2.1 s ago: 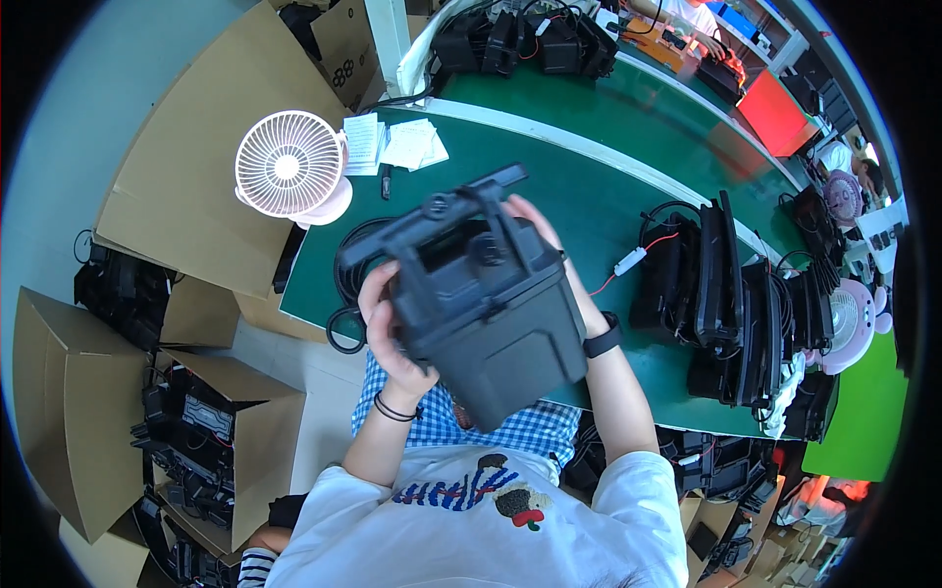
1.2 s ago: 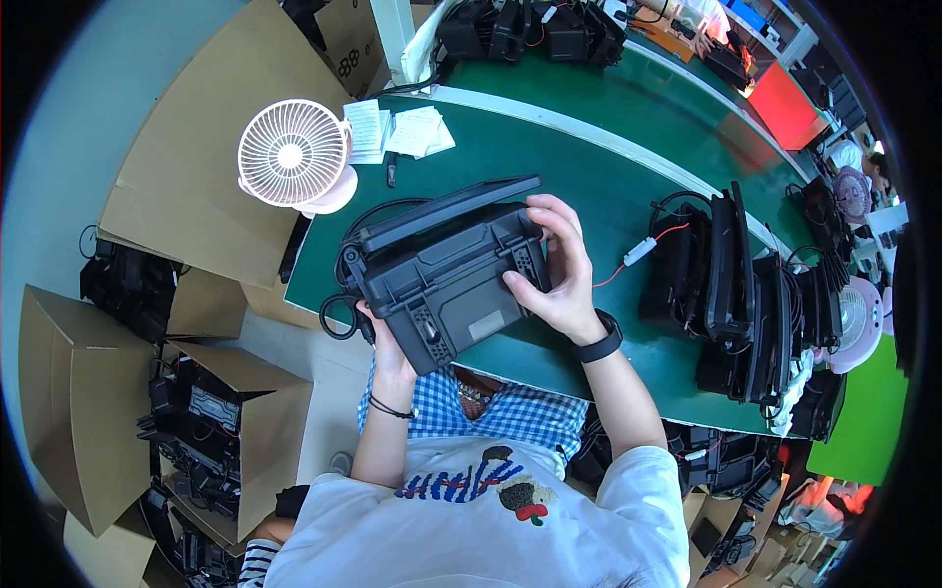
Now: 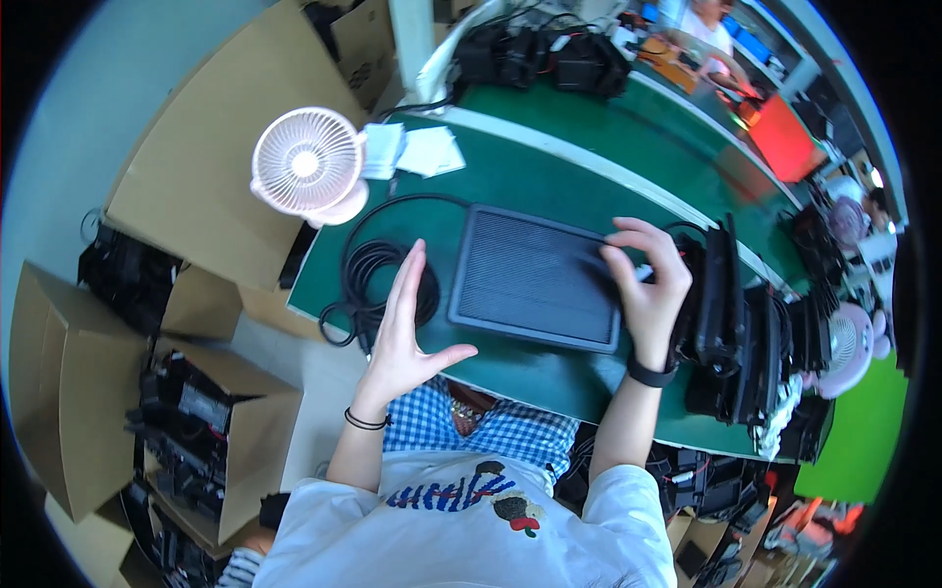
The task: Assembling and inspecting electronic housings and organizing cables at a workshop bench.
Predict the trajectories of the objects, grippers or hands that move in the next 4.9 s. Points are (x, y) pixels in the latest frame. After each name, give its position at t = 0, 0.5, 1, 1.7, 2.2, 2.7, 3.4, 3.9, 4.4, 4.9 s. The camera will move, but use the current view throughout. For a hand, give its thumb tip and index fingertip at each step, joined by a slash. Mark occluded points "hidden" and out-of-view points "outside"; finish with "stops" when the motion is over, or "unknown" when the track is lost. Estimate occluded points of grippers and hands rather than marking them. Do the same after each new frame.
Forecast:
black plastic case with solar panel: (537, 279) (527, 287) (586, 285) (548, 274) (538, 278) (548, 282) stops
coiled black cable: (380, 284) (380, 284) (380, 284) (380, 284) (389, 292) (401, 296) (372, 337) (382, 325) (392, 331) (395, 337)
left hand: (471, 344)/(421, 250) (461, 304)/(432, 259) (487, 335)/(474, 288) (345, 323)/(344, 314) (354, 334)/(362, 309) (362, 333)/(362, 315) (388, 349)/(383, 343) (404, 351)/(397, 331) (404, 367)/(413, 347) (419, 379)/(424, 355)
right hand: (601, 255)/(613, 242) (474, 354)/(482, 291) (709, 316)/(707, 247) (487, 338)/(507, 286) (489, 330)/(498, 293) (412, 366)/(418, 341) (405, 328)/(409, 329) (422, 365)/(423, 337) (439, 373)/(438, 351) (430, 386)/(454, 367)

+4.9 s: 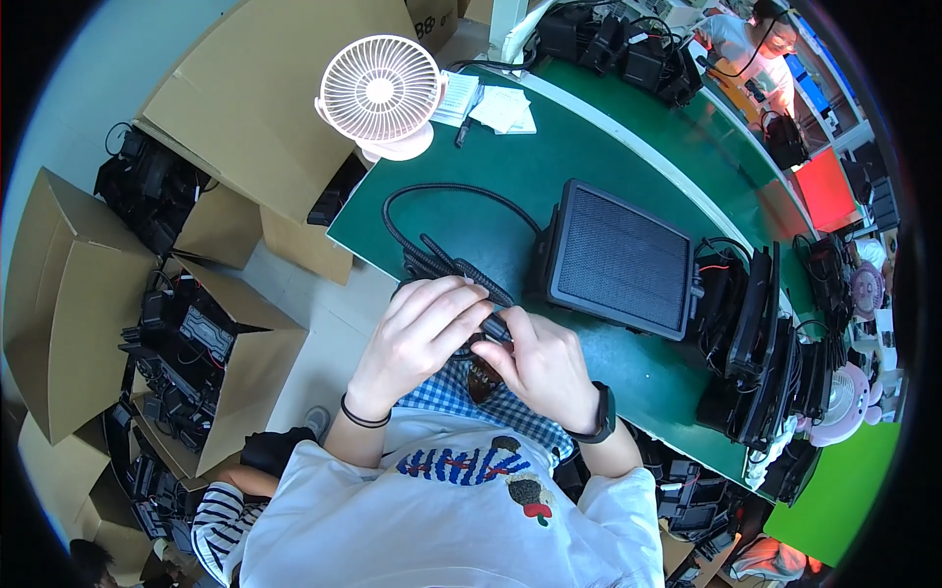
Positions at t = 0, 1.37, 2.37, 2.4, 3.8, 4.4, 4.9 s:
left hand: (469, 330)/(482, 306) (493, 312)/(507, 295) (475, 340)/(456, 344) (474, 339)/(453, 345) (489, 338)/(494, 327) (480, 338)/(486, 321) (479, 334)/(486, 319)
right hand: (481, 340)/(506, 325) (503, 325)/(520, 323) (491, 338)/(516, 331) (492, 337)/(515, 331) (511, 325)/(506, 354) (504, 342)/(510, 312) (496, 342)/(514, 317)

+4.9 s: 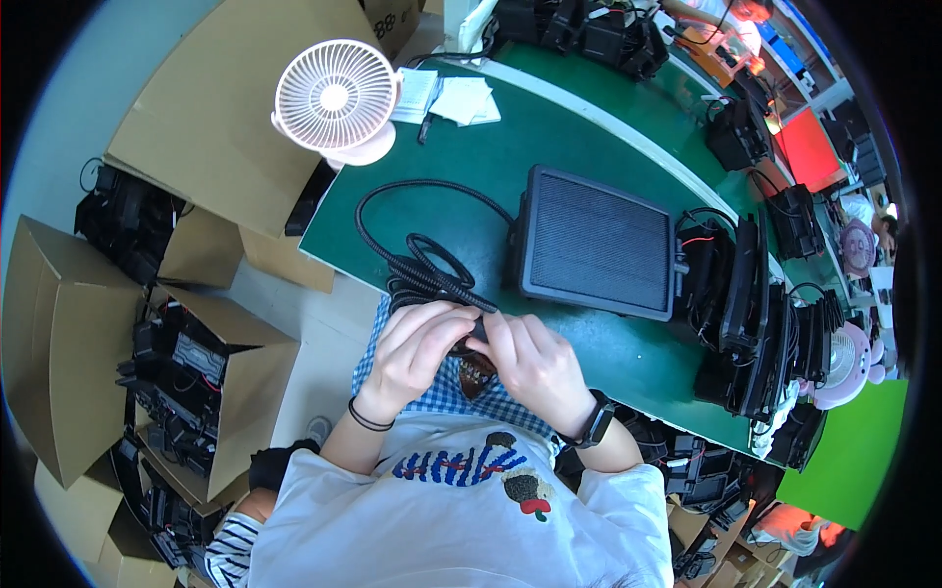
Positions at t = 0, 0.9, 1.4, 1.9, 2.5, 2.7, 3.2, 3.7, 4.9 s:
black plastic case with solar panel: (598, 243) (598, 243) (598, 243) (600, 255) (340, 336) (271, 404) (287, 485) (311, 497) hidden
coiled black cable: (434, 287) (441, 302) (497, 365) (622, 214) (406, 374) (308, 444) (306, 524) (319, 513) hidden
left hand: (458, 337)/(463, 321) (423, 306)/(397, 326) (450, 432)/(361, 416) (541, 378)/(552, 343) (431, 382)/(418, 346) (322, 433)/(322, 401) (296, 513)/(294, 497) (299, 496)/(291, 489) (508, 302)/(515, 272)
right hand: (477, 343)/(492, 315) (434, 358)/(466, 306) (545, 363)/(561, 324) (654, 229)/(665, 197) (425, 383)/(409, 369) (332, 437)/(295, 415) (335, 378)/(310, 357) (338, 360)/(325, 352) (631, 79)/(647, 75)

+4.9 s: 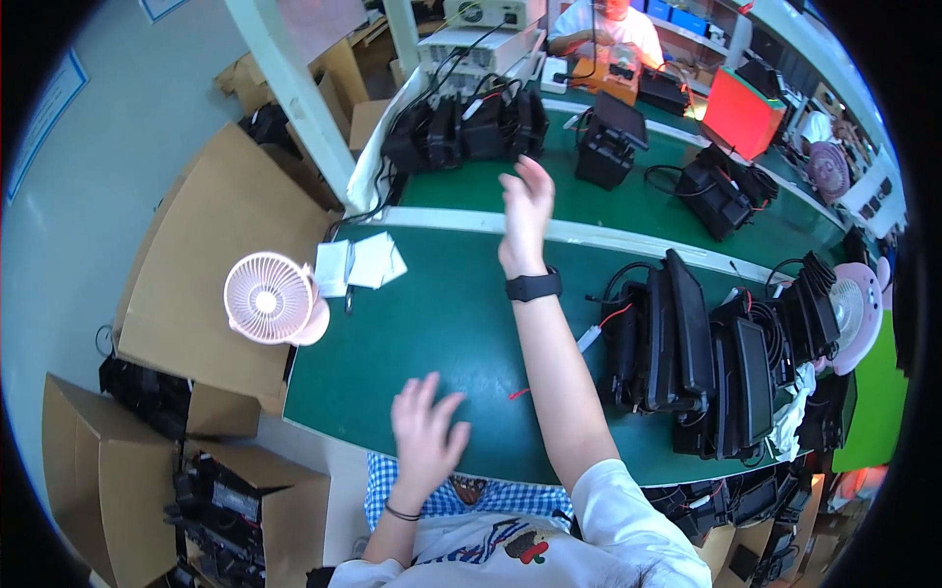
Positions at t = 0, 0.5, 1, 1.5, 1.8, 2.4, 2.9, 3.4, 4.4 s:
black plastic case with solar panel: (608, 143) (605, 129) (588, 146) (529, 211) (430, 354) (434, 358) (454, 359) (454, 377) (445, 353)
coiled black cable: hidden hidden hidden hidden (432, 383) (347, 410) (351, 383) (337, 392) (435, 414)
left hand: (454, 427)/(450, 402) (501, 432)/(502, 399) (504, 427)/(505, 396) (472, 414)/(454, 383) (436, 432)/(403, 403) (346, 441)/(292, 422) (346, 418)/(335, 398) (346, 416)/(319, 402) (441, 464)/(435, 417)
right hand: (503, 178)/(521, 162) (584, 140)/(645, 146) (593, 141)/(631, 146) (579, 229)/(635, 210) (529, 316)/(527, 276) (489, 324)/(514, 277) (514, 320)/(531, 288) (520, 336)/(534, 295) (536, 325)/(526, 290)

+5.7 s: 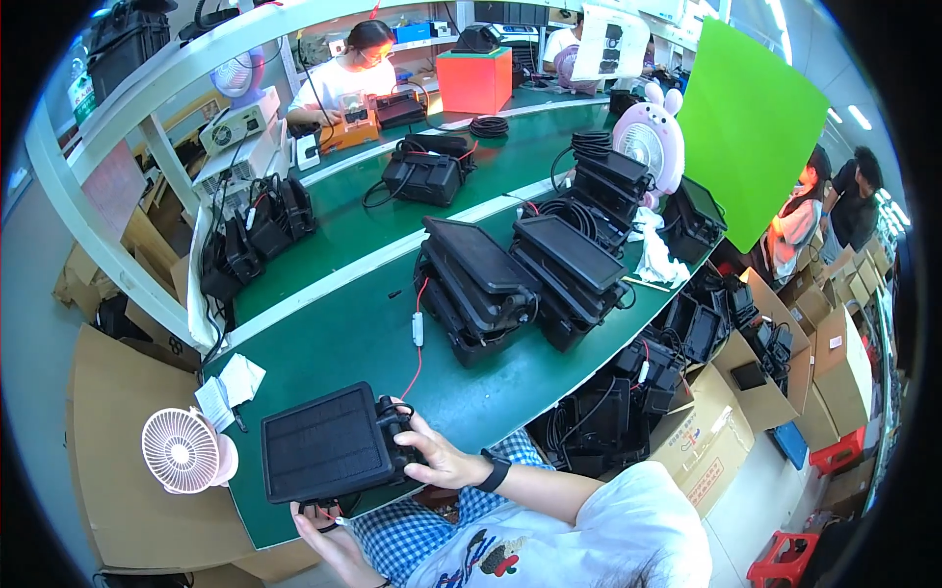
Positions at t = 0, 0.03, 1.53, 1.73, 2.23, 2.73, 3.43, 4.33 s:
black plastic case with solar panel: (333, 445) (334, 446) outside outside outside outside hidden hidden
black plastic case with solar panel: (280, 216) (280, 216) (280, 216) (280, 216) (280, 216) (280, 216) (286, 210) (326, 363)
red wire with white fuse holder: hidden hidden hidden hidden hidden hidden (258, 209) (276, 426)
left hand: (288, 518)/(290, 493) (288, 515)/(289, 494) (482, 479)/(487, 437) (474, 470)/(484, 441) (456, 488)/(471, 464) (481, 477)/(486, 437) (449, 461)/(450, 443) (341, 478)/(322, 474)
right hand: (403, 472)/(388, 436) (402, 481)/(390, 439) outside/(710, 6) outside outside outside (304, 226)/(312, 190) (368, 297)/(370, 270)

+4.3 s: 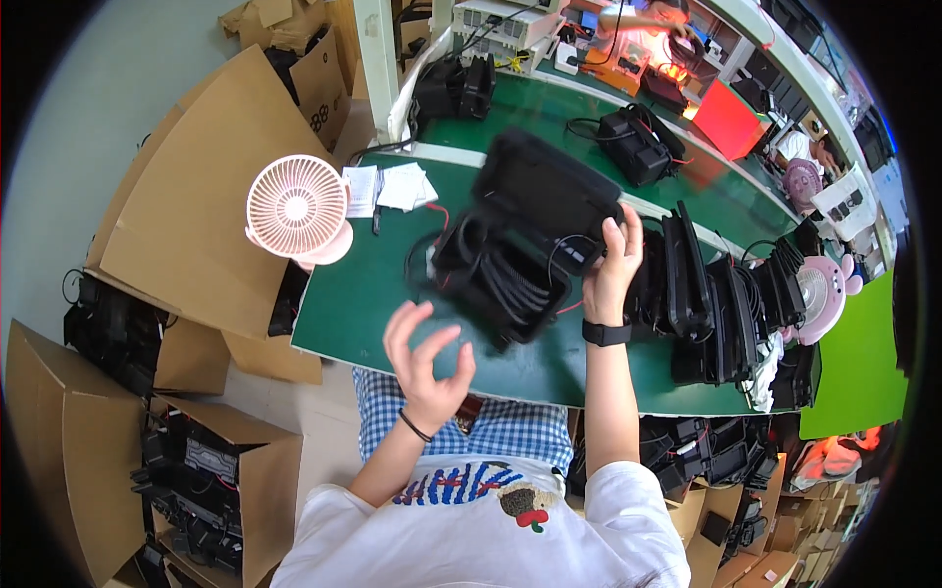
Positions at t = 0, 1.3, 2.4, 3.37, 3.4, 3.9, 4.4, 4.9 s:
black plastic case with solar panel: (527, 238) (502, 274) (504, 279) (507, 283) (507, 283) (508, 279) (508, 284) (503, 286)
coiled black cable: (500, 279) (361, 295) (380, 310) stops
red wire with white fuse holder: (433, 253) (425, 357) (444, 367) (494, 318) (490, 318) (475, 306) (488, 325) (468, 323)
left hand: (464, 344)/(459, 329) (362, 341)/(349, 323) (449, 384)/(444, 358) (484, 366)/(516, 347) (477, 363)/(502, 345) (450, 369)/(439, 341) (450, 359)/(459, 348) (440, 352)/(442, 351)
right hand: (607, 219)/(616, 200) (584, 218)/(563, 211) (586, 223)/(568, 220) (591, 239)/(574, 222) (592, 239)/(574, 224) (598, 237)/(577, 225) (596, 237)/(574, 225) (588, 237)/(568, 227)

